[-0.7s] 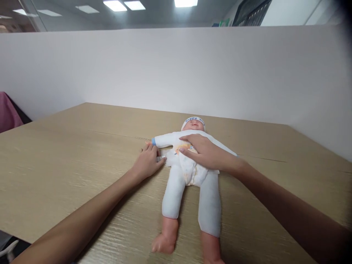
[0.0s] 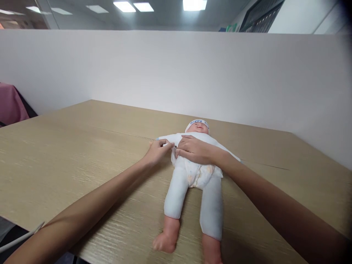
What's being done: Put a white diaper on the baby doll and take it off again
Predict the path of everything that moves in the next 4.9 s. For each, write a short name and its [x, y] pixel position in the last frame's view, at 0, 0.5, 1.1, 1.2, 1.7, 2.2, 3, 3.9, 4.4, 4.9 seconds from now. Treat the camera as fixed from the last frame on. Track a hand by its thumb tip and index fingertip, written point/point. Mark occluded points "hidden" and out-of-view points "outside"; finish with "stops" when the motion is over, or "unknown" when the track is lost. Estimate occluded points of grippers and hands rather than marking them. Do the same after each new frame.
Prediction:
left hand: [175, 143]/[167, 151] [197, 151]/[190, 152] [185, 145]/[181, 147] [187, 144]/[181, 149] [191, 186]/[189, 188] [197, 187]/[182, 182] [195, 187]/[191, 186] [194, 172]/[175, 168] [190, 173]/[180, 170] [191, 173]/[187, 175]
right hand: [176, 151]/[179, 162] [192, 137]/[198, 150] [191, 147]/[198, 152] [192, 148]/[198, 149] [195, 203]/[195, 206] [203, 191]/[207, 194] [206, 199]/[203, 189] [210, 186]/[218, 180] [214, 182]/[214, 183] [213, 181]/[215, 186]

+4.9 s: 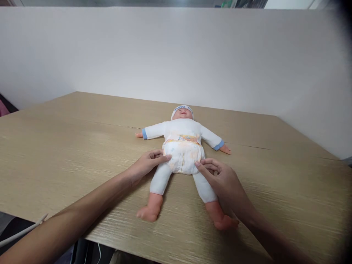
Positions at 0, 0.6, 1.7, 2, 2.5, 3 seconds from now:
baby doll in white outfit: [183, 141] [183, 141] [182, 141] [183, 141] [198, 163] outside
white diaper with orange print: [183, 155] [180, 154] [181, 153] [182, 154] [204, 181] outside
left hand: [173, 155]/[172, 158] [172, 152]/[168, 157] [157, 134]/[155, 132] [161, 133]/[153, 128] [165, 157]/[156, 157] outside
right hand: [194, 160]/[197, 166] [190, 163]/[194, 171] [213, 141]/[214, 141] [205, 141]/[208, 136] [215, 151]/[213, 146] outside

